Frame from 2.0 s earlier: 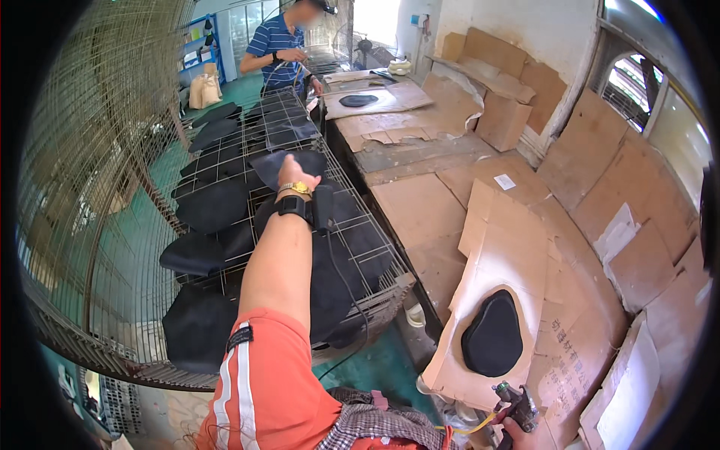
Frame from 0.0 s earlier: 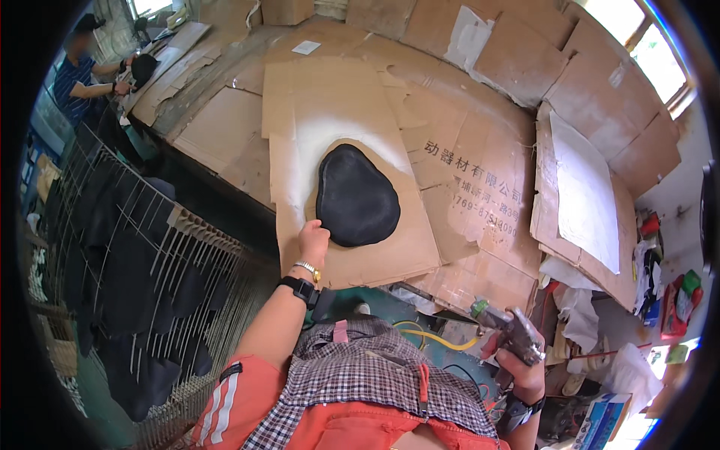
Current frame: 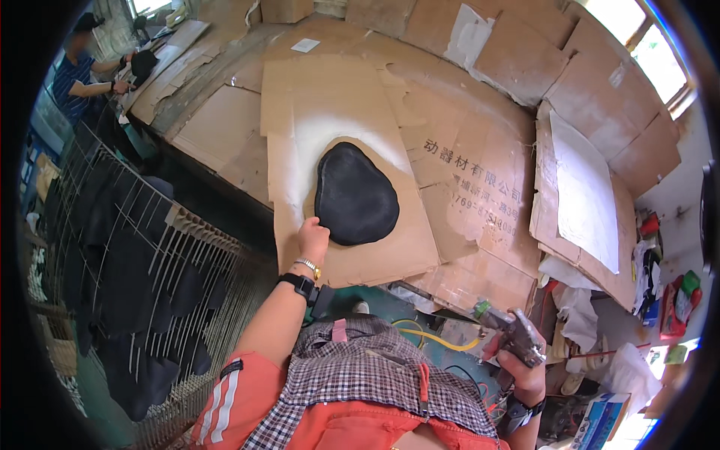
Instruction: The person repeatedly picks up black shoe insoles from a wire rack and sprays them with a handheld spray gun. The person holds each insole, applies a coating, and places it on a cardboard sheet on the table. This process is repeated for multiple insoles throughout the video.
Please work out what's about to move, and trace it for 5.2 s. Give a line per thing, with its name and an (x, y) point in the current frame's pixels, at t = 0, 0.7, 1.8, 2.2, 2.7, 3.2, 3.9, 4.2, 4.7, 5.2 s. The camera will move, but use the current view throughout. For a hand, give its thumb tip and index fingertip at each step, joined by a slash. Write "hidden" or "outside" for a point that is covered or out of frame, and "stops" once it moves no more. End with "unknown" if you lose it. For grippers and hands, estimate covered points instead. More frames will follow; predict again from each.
metal spray gun: (514, 332) (538, 330) (339, 233) (252, 248) (297, 243) (513, 296) (529, 317) (530, 327) (531, 330) (538, 311)
black pear-shaped insole: (356, 196) (353, 197) (75, 188) (40, 209) (56, 246) stops
right hand: (500, 358)/(505, 317) (524, 352)/(525, 317) (345, 259)/(332, 222) (251, 271)/(242, 243) (296, 268)/(290, 249) (506, 315)/(502, 285) (518, 339)/(519, 302) (522, 347)/(522, 310) (520, 353)/(520, 314) (527, 334)/(529, 294)

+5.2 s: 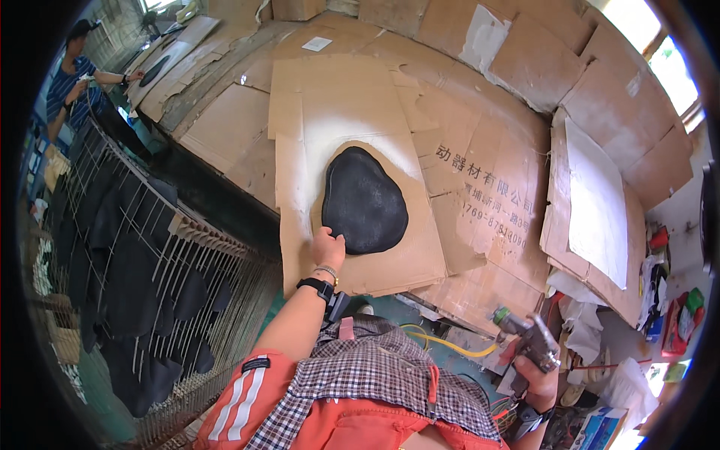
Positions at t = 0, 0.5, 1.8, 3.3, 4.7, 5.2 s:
metal spray gun: (532, 337) (525, 315) (327, 240) (493, 347) (530, 328) (543, 322)
black pear-shaped insole: (363, 202) (362, 197) (82, 165) hidden hidden hidden
left hand: (339, 238)/(330, 232) (356, 211)/(354, 209) (65, 179)/(69, 178) (270, 258)/(275, 251) (329, 237)/(326, 237) (344, 222)/(342, 224)
right hand: (518, 361)/(525, 318) (512, 338)/(520, 299) (325, 263)/(320, 242) (472, 371)/(482, 334) (522, 352)/(523, 313) (534, 343)/(535, 304)

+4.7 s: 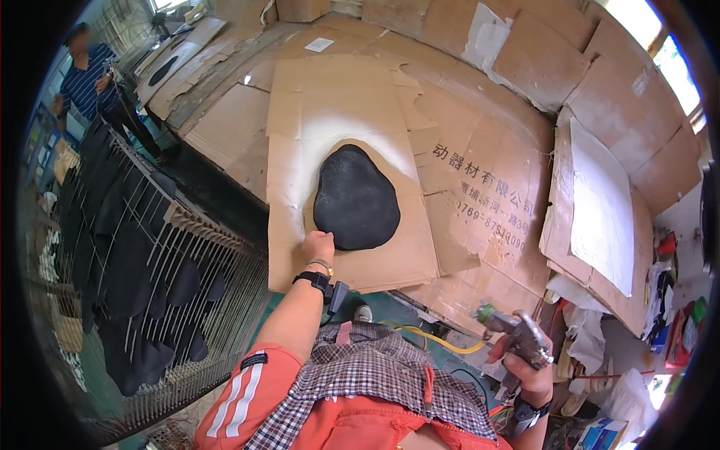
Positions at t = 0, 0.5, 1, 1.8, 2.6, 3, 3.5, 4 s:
metal spray gun: (520, 334) (534, 328) (490, 288) (322, 280) (463, 283) (488, 342) (503, 330) (504, 314)
black pear-shaped insole: (356, 200) (357, 196) (268, 153) (80, 341) (111, 360) stops
left hand: (327, 234)/(323, 235) (339, 219)/(337, 220) (215, 166)/(222, 158) (61, 350)/(63, 347) (144, 311)/(147, 303) (239, 255)/(239, 247) (288, 255)/(288, 251) (324, 243)/(320, 236)
right hand: (509, 359)/(513, 318) (523, 350)/(528, 308) (484, 313)/(486, 271) (332, 306)/(316, 267) (452, 310)/(451, 279) (472, 364)/(477, 326) (484, 356)/(491, 322) (490, 337)/(491, 313)

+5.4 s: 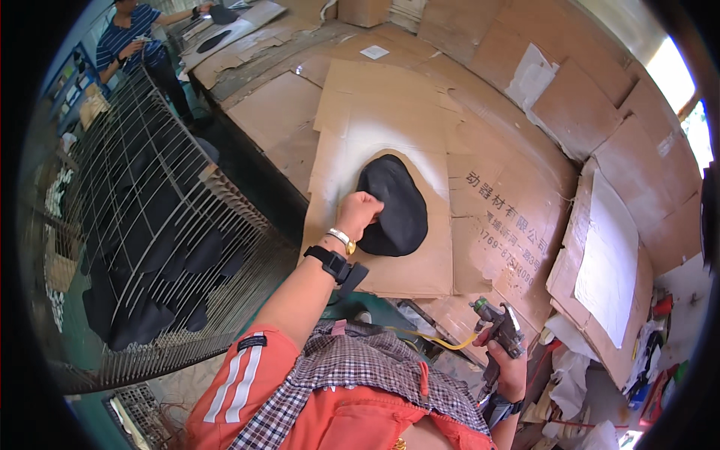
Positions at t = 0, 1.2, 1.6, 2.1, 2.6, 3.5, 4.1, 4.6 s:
metal spray gun: (501, 325) (503, 325) (509, 369) (500, 367) (515, 363) (524, 366) (499, 331) (401, 293)
black pear-shaped insole: (390, 202) (144, 204) stops
black pear-shaped insole: hidden (385, 209) (385, 209) (385, 209) (387, 209) (389, 208) (345, 187) (90, 192)
left hand: (380, 204)/(379, 204) (244, 228)/(245, 225) (307, 234)/(305, 225) (330, 251)/(328, 245) (356, 244)/(352, 241) (364, 237)/(362, 238) (336, 187)/(336, 186) (59, 181)/(68, 167)
right hand: (488, 345)/(491, 324) (487, 344)/(490, 325) (488, 384)/(504, 347) (484, 385)/(494, 355) (496, 379)/(508, 348) (508, 383)/(512, 363) (488, 353)/(488, 331) (400, 320)/(394, 285)

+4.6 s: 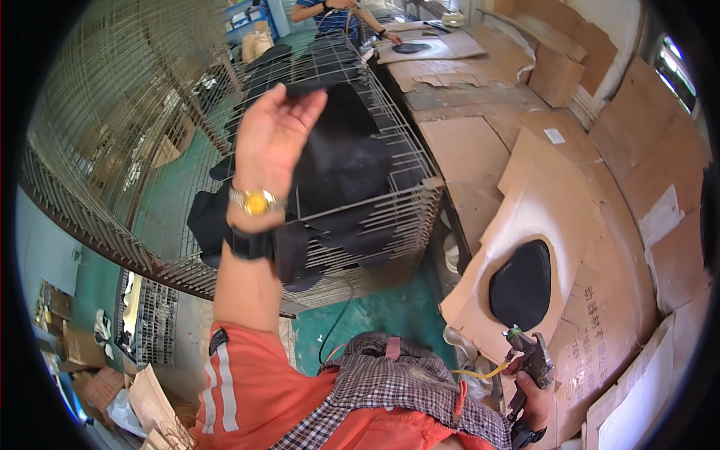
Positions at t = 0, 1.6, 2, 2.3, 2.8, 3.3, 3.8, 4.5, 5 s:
metal spray gun: (530, 355) (558, 436) outside (554, 446) (555, 438) (560, 439) (561, 417) (548, 366) (564, 411)
black pear-shaped insole: (328, 126) (237, 146) stops
black pear-shaped insole: (521, 286) (521, 286) (521, 286) (523, 285) (523, 285) (524, 285) (542, 280) (347, 104) (354, 112)
left hand: (280, 86)/(296, 81) (472, 282)/(469, 272) (473, 301)/(470, 294) (483, 302)/(480, 297) (490, 303)/(481, 303) (494, 300)/(490, 302) (538, 256)/(541, 249) (370, 84)/(369, 92) (456, 207)/(460, 206)
right hand: (520, 375)/(525, 348) (544, 440)/(547, 431) outside/(550, 442) outside/(551, 439) (541, 445)/(556, 425) (547, 445)/(547, 437) (550, 427)/(553, 416) (535, 381)/(540, 365) (551, 418)/(554, 409)

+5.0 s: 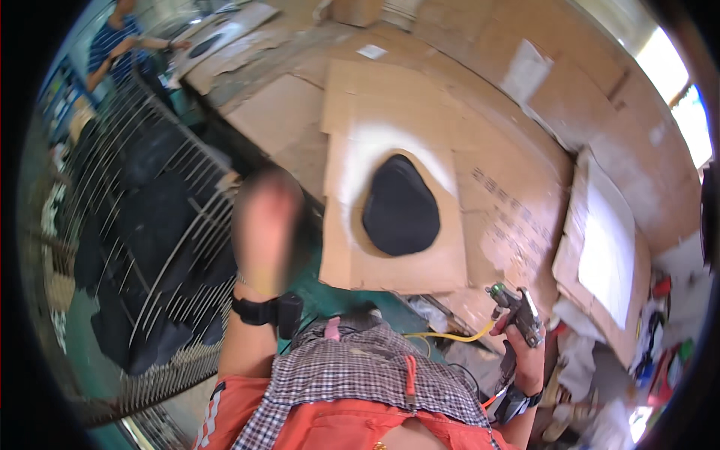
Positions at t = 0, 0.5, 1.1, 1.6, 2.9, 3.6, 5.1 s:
metal spray gun: (520, 313) (521, 349) (530, 349) (538, 347) (507, 316) (403, 290) (499, 347)
black pear-shaped insole: (401, 208) (401, 208) (401, 208) (401, 208) (366, 215) (65, 159) hidden
left hand: (264, 186)/(270, 182) (297, 211)/(308, 217) (338, 239)/(338, 236) (378, 244)/(375, 246) (326, 200)/(329, 195) (44, 164)/(46, 155) (374, 215)/(376, 217)
right hand: (509, 328)/(507, 316) (509, 364)/(516, 331) (519, 366)/(525, 337) (524, 364)/(532, 333) (502, 337)/(499, 317) (400, 317)/(396, 284) (485, 358)/(496, 336)

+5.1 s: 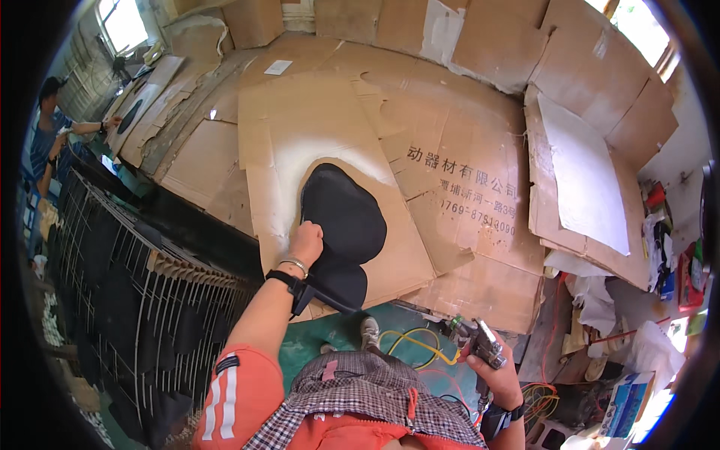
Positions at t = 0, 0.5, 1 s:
metal spray gun: (481, 342) (488, 308) (500, 312)
black pear-shaped insole: (335, 273) (348, 218) (344, 218)
left hand: (316, 235)/(318, 237) (333, 196)/(325, 175) (329, 232)/(312, 209)
right hand: (467, 359)/(475, 330) (478, 326)/(482, 298) (491, 339)/(492, 298)

